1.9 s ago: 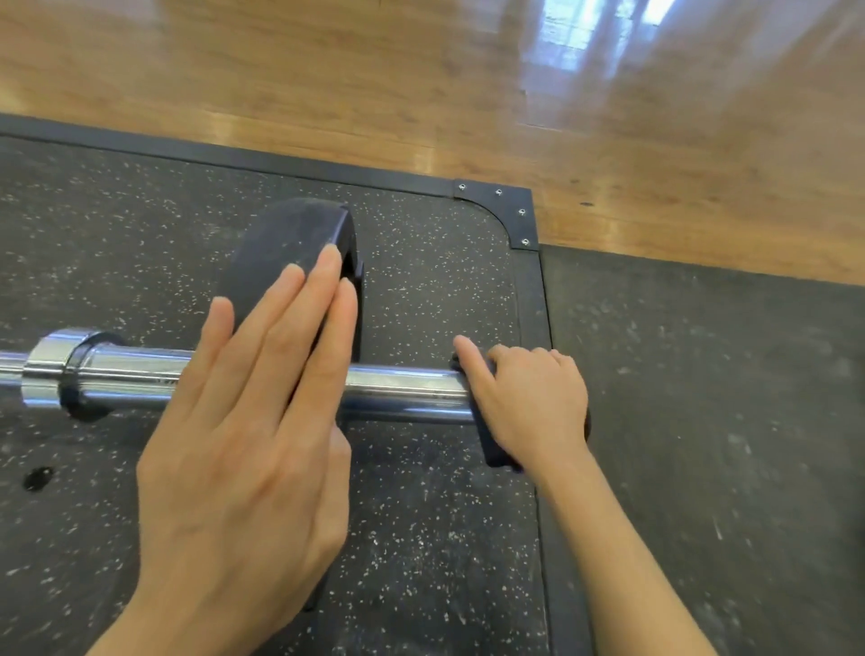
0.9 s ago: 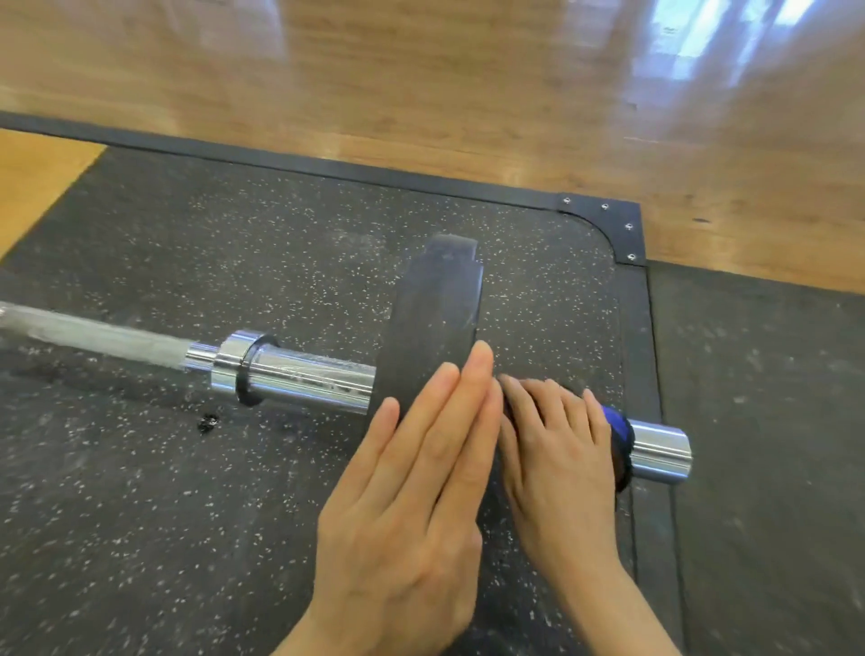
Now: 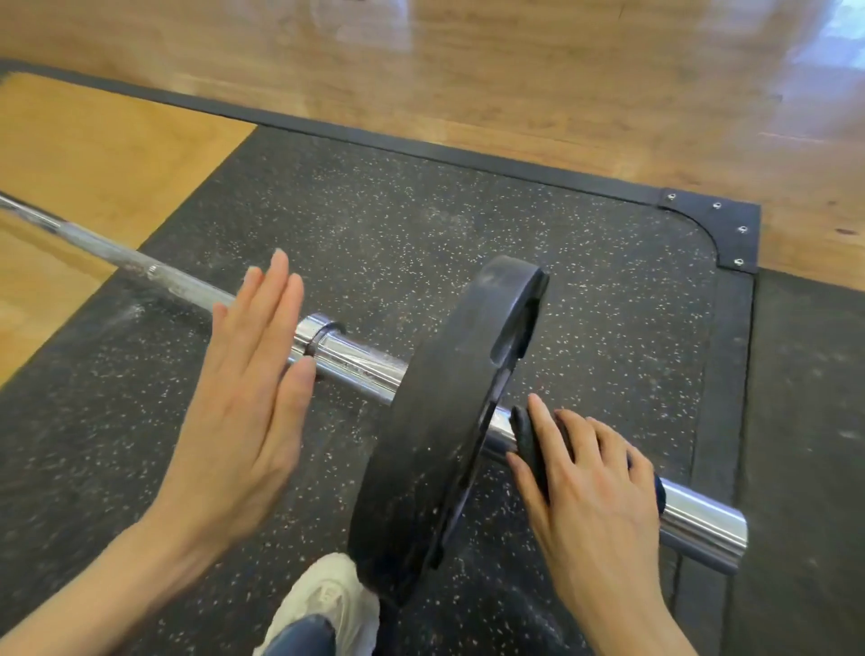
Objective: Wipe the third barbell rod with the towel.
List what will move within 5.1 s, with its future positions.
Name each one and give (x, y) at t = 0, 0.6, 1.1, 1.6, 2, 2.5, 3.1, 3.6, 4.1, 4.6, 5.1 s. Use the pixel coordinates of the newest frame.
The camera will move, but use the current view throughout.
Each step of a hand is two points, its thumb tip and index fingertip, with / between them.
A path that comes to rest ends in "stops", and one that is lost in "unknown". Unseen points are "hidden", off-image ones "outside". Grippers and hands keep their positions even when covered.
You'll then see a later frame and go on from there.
dark grey and blue towel: (543, 449) (554, 465) (450, 391) (276, 268) (325, 285) (306, 334) (338, 367) (344, 381) (376, 383) (380, 353) (380, 358)
steel barbell with black weight plate: (362, 368) (362, 368) (362, 368) (362, 368) (362, 368) (362, 368) (364, 350) (357, 355) (347, 353) (333, 347) (355, 351)
left hand: (304, 346)/(294, 269) (341, 343)/(337, 286) (346, 321)/(359, 271) (331, 316)/(342, 283) (347, 325)/(368, 299) (334, 325)/(365, 312) (321, 321)/(360, 301) (318, 323)/(361, 310) (314, 325)/(360, 303) (311, 330)/(364, 302) (325, 331)/(361, 316)
right hand: (523, 454)/(547, 407) (555, 438)/(555, 385) unknown

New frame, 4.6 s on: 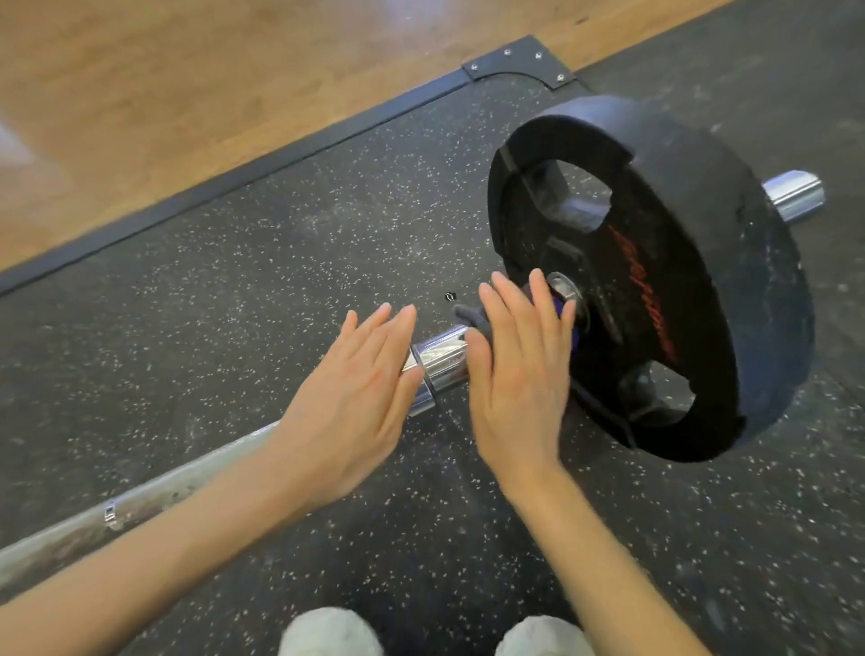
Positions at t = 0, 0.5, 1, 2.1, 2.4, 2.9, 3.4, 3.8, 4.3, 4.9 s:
dark grey and blue towel: (487, 322) (486, 329) (461, 322) (485, 323) (493, 327) (469, 329) (484, 308) (454, 346) (497, 386) (524, 418)
steel barbell with black weight plate: (443, 360) (454, 353) (439, 356) (451, 341) (453, 340) (515, 304) (459, 346) (545, 320) (481, 394) (494, 426)
left hand: (419, 361)/(408, 304) (413, 359)/(411, 324) (411, 347)/(402, 323) (404, 338)/(410, 311) (402, 340)/(410, 311) (400, 345)/(404, 319) (409, 350)/(408, 317) (419, 373)/(406, 328) (440, 426)/(425, 363) (434, 422)/(436, 391)
right hand: (482, 315)/(489, 282) (488, 316)/(490, 285) (463, 330)/(461, 289) (507, 310)/(506, 275) (509, 304)/(502, 273) (435, 333)/(426, 308) (492, 290)/(478, 297) (441, 342)/(436, 354) (499, 343)/(489, 354) (522, 369)/(512, 378)

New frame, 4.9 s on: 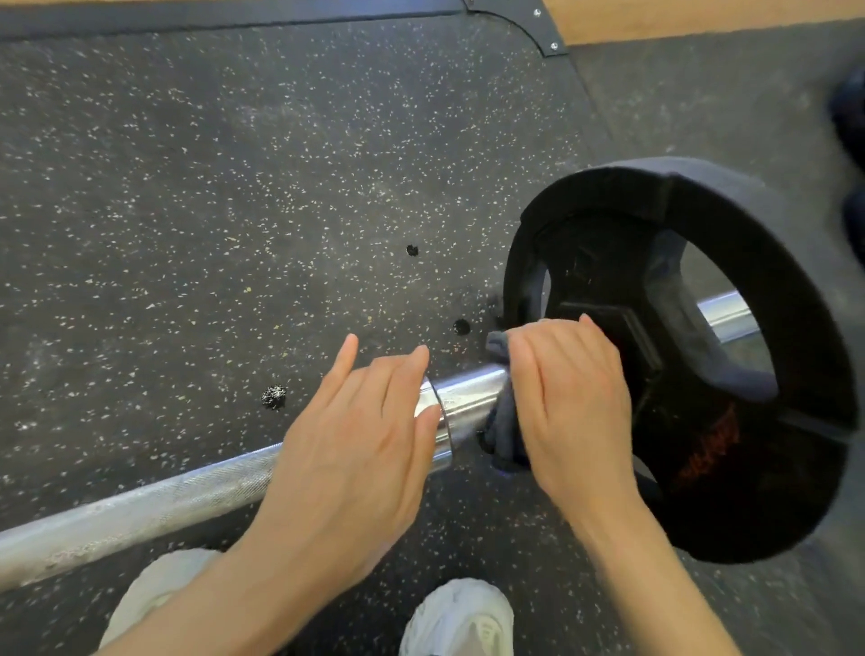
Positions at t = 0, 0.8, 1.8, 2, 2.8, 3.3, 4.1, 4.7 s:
dark grey and blue towel: (508, 399) (459, 409) (467, 397) (442, 382) (489, 319) (418, 277) (437, 223) (382, 189)
steel barbell with black weight plate: (468, 402) (438, 423) (436, 402) (419, 379) (445, 330) (394, 281) (401, 235) (353, 218)
left hand: (422, 395)/(412, 356) (416, 403)/(408, 362) (415, 389)/(404, 335) (411, 382)/(402, 335) (388, 303)/(386, 303) (396, 280)/(376, 242) (358, 197)/(366, 204) (346, 141)/(356, 180)
right hand: (519, 349)/(496, 354) (503, 386)/(465, 355) (499, 361)/(473, 328) (467, 334)/(445, 338) (518, 277)/(496, 268) (438, 263)/(423, 238) (460, 211)/(452, 172) (396, 192)/(385, 150)

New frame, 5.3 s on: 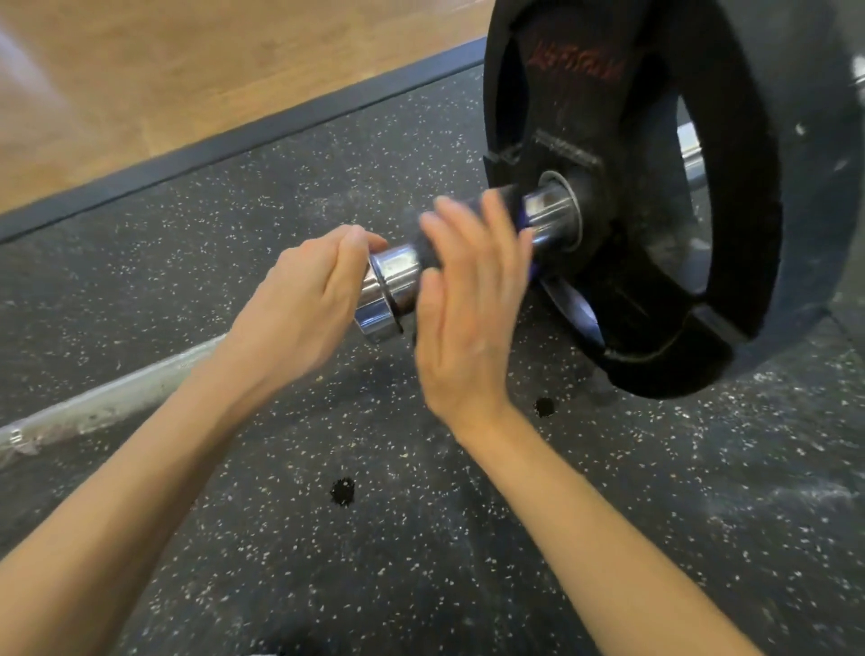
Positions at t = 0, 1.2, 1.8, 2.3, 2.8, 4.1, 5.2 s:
dark grey and blue towel: (439, 250) (436, 287) (477, 318) (523, 366) (550, 458) (494, 501) (427, 532)
steel barbell with black weight plate: (396, 281) (401, 297) (438, 335) (470, 394) (496, 485) (452, 518) (389, 525)
left hand: (354, 235)/(376, 271) (346, 257)/(366, 269) (381, 314)/(386, 303) (419, 403)/(404, 338) (441, 503)/(425, 412) (358, 520)/(345, 422) (352, 519)/(346, 435)
right hand: (438, 265)/(432, 217) (430, 201)/(446, 254) (504, 252)/(499, 287) (553, 371)/(536, 339) (568, 444)/(542, 422) (487, 423)/(487, 438) (429, 574)/(426, 502)

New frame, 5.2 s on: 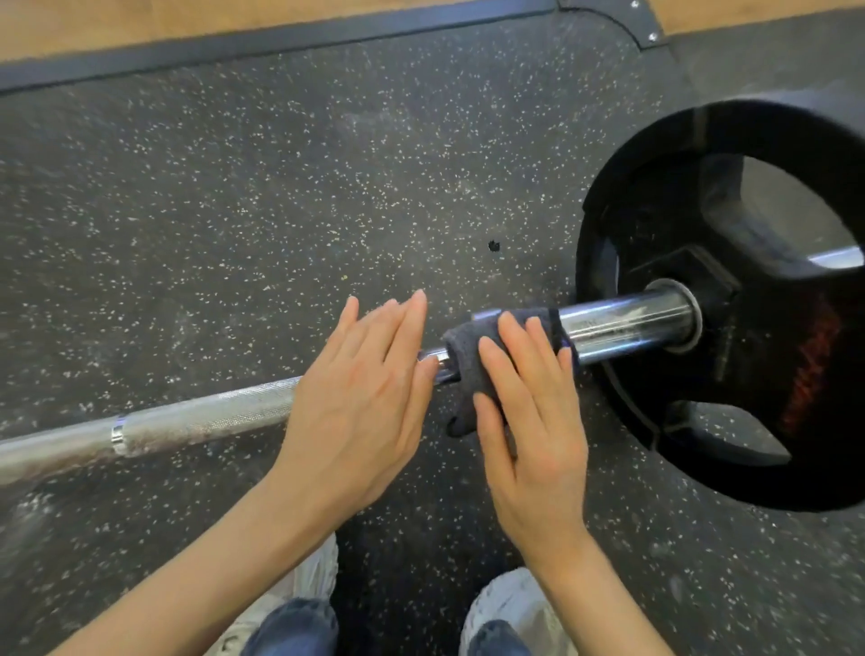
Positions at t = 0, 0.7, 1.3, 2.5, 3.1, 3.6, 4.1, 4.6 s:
dark grey and blue towel: (487, 354) (477, 353) (460, 336) (445, 277) (463, 238) (425, 188) (432, 209) (425, 246)
steel barbell with black weight plate: (443, 363) (435, 362) (423, 366) (420, 313) (401, 251) (390, 219) (400, 229) (395, 264)
left hand: (420, 350)/(407, 296) (385, 370)/(379, 319) (383, 371)/(386, 323) (370, 306)/(373, 271) (353, 238)/(356, 218) (345, 201)/(350, 191) (347, 223)/(348, 205) (356, 260)/(355, 226)
right hand: (485, 385)/(488, 332) (478, 369)/(473, 317) (438, 297)/(453, 322) (458, 246)/(445, 230) (444, 271)/(446, 224) (430, 185)/(425, 148) (420, 199)/(413, 177) (404, 212)/(429, 247)

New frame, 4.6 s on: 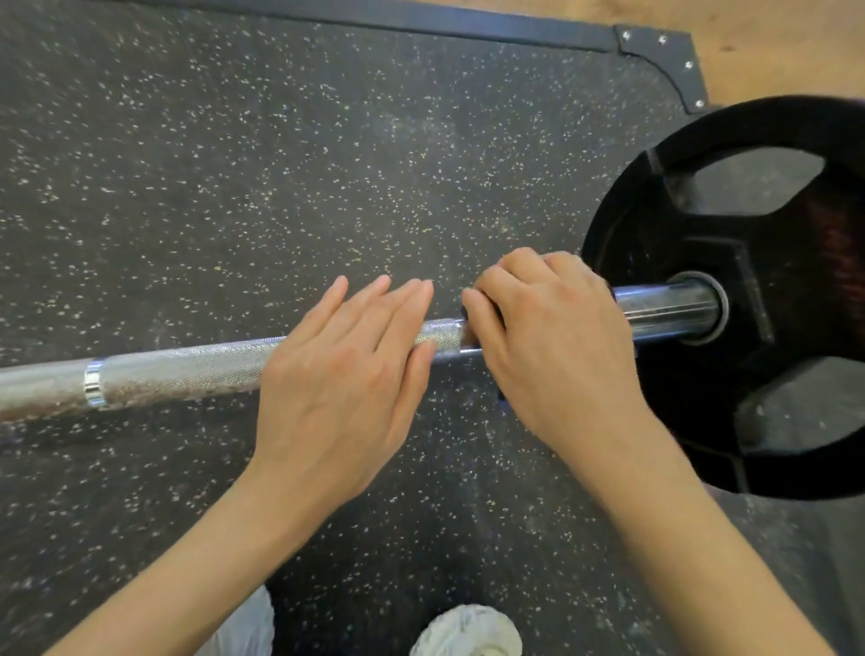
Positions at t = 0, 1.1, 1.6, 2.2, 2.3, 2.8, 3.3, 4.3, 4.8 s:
dark grey and blue towel: (493, 322) (542, 396) (525, 348) (538, 368) (539, 371) (518, 348) (538, 353) (399, 386) (386, 321)
steel barbell with black weight plate: (456, 337) (475, 394) (466, 373) (473, 387) (475, 390) (472, 375) (398, 386) (332, 397) (294, 347)
left hand: (416, 329)/(412, 279) (425, 389)/(422, 337) (425, 366)/(421, 319) (424, 381)/(422, 329) (427, 384)/(426, 332) (419, 374)/(412, 305) (236, 380)/(231, 298) (186, 382)/(192, 318) (173, 316)/(195, 286)
right hand: (480, 284)/(492, 320) (499, 411)/(520, 388) (517, 348)/(503, 319) (516, 396)/(516, 357) (511, 402)/(522, 361) (534, 331)/(513, 298) (456, 349)/(450, 345) (413, 363)/(411, 350) (335, 312)/(338, 303)

